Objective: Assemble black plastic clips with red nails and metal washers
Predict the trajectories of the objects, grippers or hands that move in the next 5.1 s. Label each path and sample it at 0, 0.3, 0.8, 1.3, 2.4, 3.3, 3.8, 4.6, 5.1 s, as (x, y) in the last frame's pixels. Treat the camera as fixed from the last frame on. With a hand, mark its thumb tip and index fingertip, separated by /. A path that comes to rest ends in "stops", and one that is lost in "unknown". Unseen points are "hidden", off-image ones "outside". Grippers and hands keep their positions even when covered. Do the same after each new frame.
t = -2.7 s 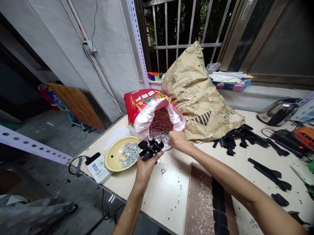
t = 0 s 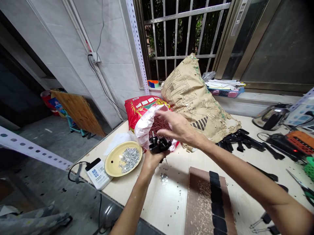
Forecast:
bunch of black plastic clips with nails: (159, 144) (163, 141) (168, 141) (165, 140) (190, 144) (203, 146) (207, 148) (205, 151) (205, 151)
black plastic clip with nail: hidden hidden hidden hidden (171, 143) (172, 143) (195, 142) (183, 157) (183, 157)
black plastic clip with nail: hidden hidden hidden hidden hidden hidden hidden (267, 215) (226, 199)
left hand: (169, 151)/(165, 145) (169, 142)/(167, 141) (175, 142)/(173, 139) (175, 146)/(171, 140) (188, 142)/(188, 138) (190, 142)/(188, 147) (208, 147)/(206, 145) (164, 168)/(164, 164) (167, 169)/(166, 170)
right hand: (162, 132)/(157, 121) (170, 142)/(163, 140) (174, 140)/(173, 138) (173, 143)/(169, 137) (186, 147)/(187, 139) (198, 147)/(197, 147) (218, 148)/(217, 145) (254, 182)/(246, 175) (212, 191)/(207, 187)

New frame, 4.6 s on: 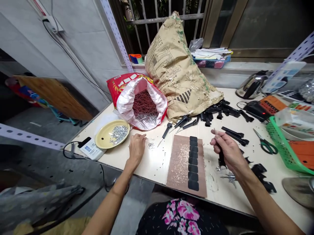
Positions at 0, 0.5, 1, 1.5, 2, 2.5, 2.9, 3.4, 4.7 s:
black plastic clip with nail: (221, 156) (192, 150) (192, 151) (197, 153) (199, 155) (226, 151) (217, 160) hidden hidden
left hand: (148, 138)/(148, 135) (150, 138)/(150, 140) (162, 143)/(162, 143) (167, 143)/(166, 143) (171, 143)/(171, 142) (183, 150)/(184, 145) (185, 155)/(185, 145) (184, 154)/(184, 145) (164, 140)/(161, 138)
right hand: (216, 136)/(212, 133) (183, 146)/(180, 144) (171, 147)/(168, 144) (175, 147)/(174, 147) (179, 147)/(176, 146) (205, 148)/(203, 149) (202, 155)/(200, 159) unknown

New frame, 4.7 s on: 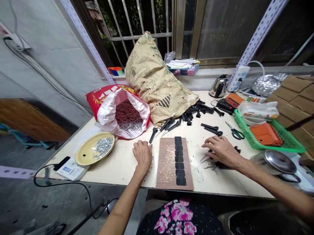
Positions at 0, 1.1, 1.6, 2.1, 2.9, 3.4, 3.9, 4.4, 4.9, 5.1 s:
black plastic clip with nail: (153, 134) (179, 149) (175, 146) (179, 149) (179, 151) (179, 151) (180, 151) (181, 149) (181, 152) (183, 152)
left hand: (150, 145)/(147, 144) (137, 148)/(139, 149) (145, 146)/(147, 146) (152, 146)/(153, 144) (156, 145)/(156, 144) (157, 143)/(157, 143) (158, 144)/(158, 143) (159, 142)/(159, 142) (161, 142)/(161, 142) (163, 143)/(164, 143)
right hand: (204, 151)/(203, 148) (161, 155)/(157, 154) (155, 148)/(152, 146) (161, 147)/(159, 147) (162, 148)/(163, 147) (163, 146)/(164, 147) (164, 146)/(166, 147) (165, 144)/(166, 146) (167, 146)/(167, 148) (170, 147)/(170, 147)

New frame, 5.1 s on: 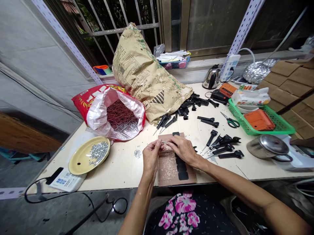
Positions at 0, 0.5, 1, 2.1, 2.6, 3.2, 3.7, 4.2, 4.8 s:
black plastic clip with nail: (183, 147) (195, 142) (205, 130) (205, 129) (204, 129) (204, 131) (203, 132) (202, 137) (201, 140)
left hand: (162, 141)/(163, 141) (170, 151)/(170, 142) (177, 126)/(179, 125) (182, 126)/(181, 127) (181, 127)/(180, 128) (181, 132)/(180, 132) (180, 133)/(180, 134) (179, 136)/(179, 140) (178, 137)/(177, 139)
right hand: (169, 144)/(169, 144) (184, 143)/(185, 145) (194, 131)/(192, 131) (190, 131)/(185, 128) (188, 131)/(183, 128) (187, 134)/(186, 134) (185, 136)/(184, 135) (183, 139)/(183, 140) (182, 140)/(181, 139)

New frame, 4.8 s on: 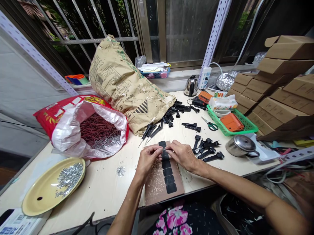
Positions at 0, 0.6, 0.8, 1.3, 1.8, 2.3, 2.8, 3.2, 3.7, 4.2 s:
black plastic clip with nail: (185, 149) (186, 152) (186, 152) (186, 152) (185, 148) (181, 142) (181, 147) (182, 151) (181, 148) (191, 153)
left hand: (163, 149)/(163, 150) (165, 153)/(163, 157) (166, 153)/(164, 158) (164, 155)/(162, 158) (158, 152)/(161, 152) (158, 158)/(159, 151) stops
right hand: (168, 151)/(167, 150) (169, 154)/(169, 154) (170, 155)/(168, 154) (170, 156)/(168, 155) (171, 152)/(171, 152) (169, 148)/(171, 148) (171, 159)/(172, 163) (171, 156)/(171, 161) (171, 155)/(171, 159) (180, 158)/(182, 159)

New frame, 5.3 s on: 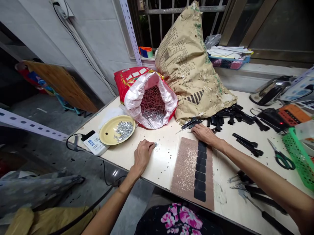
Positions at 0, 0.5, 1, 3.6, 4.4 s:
black plastic clip with nail: (199, 130) (203, 138) (192, 150) hidden (220, 163)
left hand: (154, 145)/(154, 144) (152, 140)/(152, 141) (165, 141)/(164, 139) (186, 149)/(180, 154) (197, 149)/(192, 151)
right hand: (193, 131)/(193, 132) (194, 134)/(188, 130) (172, 145)/(169, 142) unknown

